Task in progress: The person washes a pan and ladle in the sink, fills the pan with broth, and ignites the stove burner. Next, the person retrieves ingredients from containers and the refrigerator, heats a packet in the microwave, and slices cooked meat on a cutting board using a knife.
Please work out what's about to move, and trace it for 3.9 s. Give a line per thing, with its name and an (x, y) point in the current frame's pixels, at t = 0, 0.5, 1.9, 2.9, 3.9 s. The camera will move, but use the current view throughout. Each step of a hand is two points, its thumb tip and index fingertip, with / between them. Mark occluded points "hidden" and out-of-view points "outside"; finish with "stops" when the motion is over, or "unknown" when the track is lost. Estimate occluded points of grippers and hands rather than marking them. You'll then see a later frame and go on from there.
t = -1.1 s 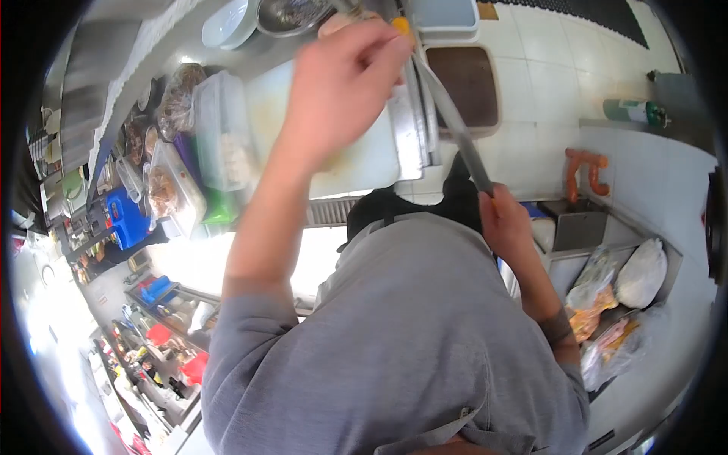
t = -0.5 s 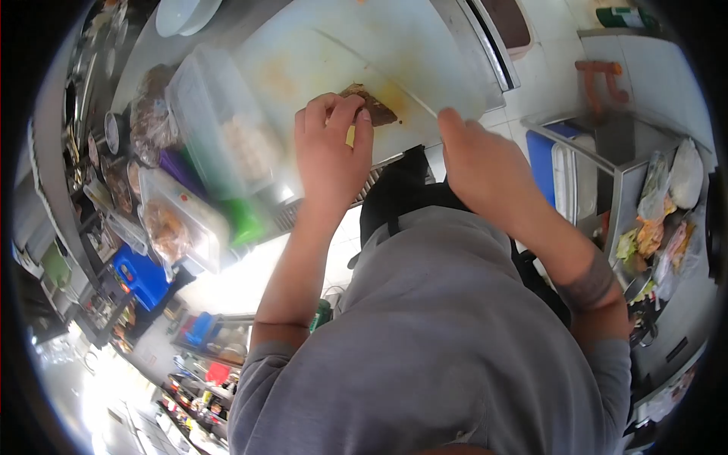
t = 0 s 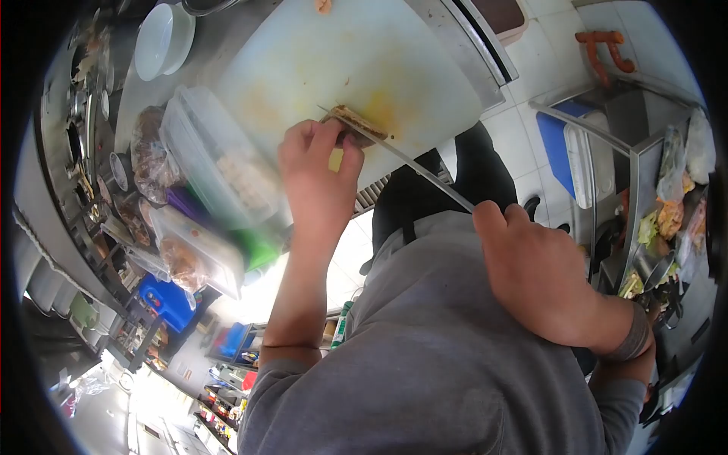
long kitchen knife: (419, 168) (389, 143) (389, 150) (361, 116) (349, 122)
block of cooked brown meat: (356, 129) (355, 125) (351, 130) (345, 129) (342, 137)
right hand: (499, 234)/(501, 227) (470, 199)/(470, 191) (475, 210)/(474, 202) (442, 161)/(435, 150) (404, 156)/(401, 144)

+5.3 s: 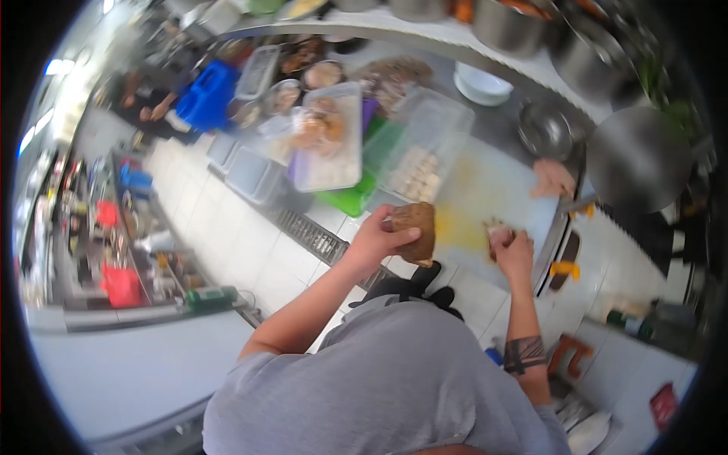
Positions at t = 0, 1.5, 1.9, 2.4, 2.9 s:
block of cooked brown meat: (414, 231) hidden (218, 50) hidden hidden
slices of cooked meat: (498, 237) (445, 271) (439, 289) (441, 350) (543, 357)
left hand: (418, 229)/(407, 209) (264, 34)/(261, 33) (242, 51)/(247, 51) (424, 350)/(444, 338) (549, 356)/(558, 340)
right hand: (497, 236)/(517, 233) (436, 260)/(451, 255) (433, 292)/(451, 288) (440, 370)/(455, 363) (558, 374)/(560, 362)

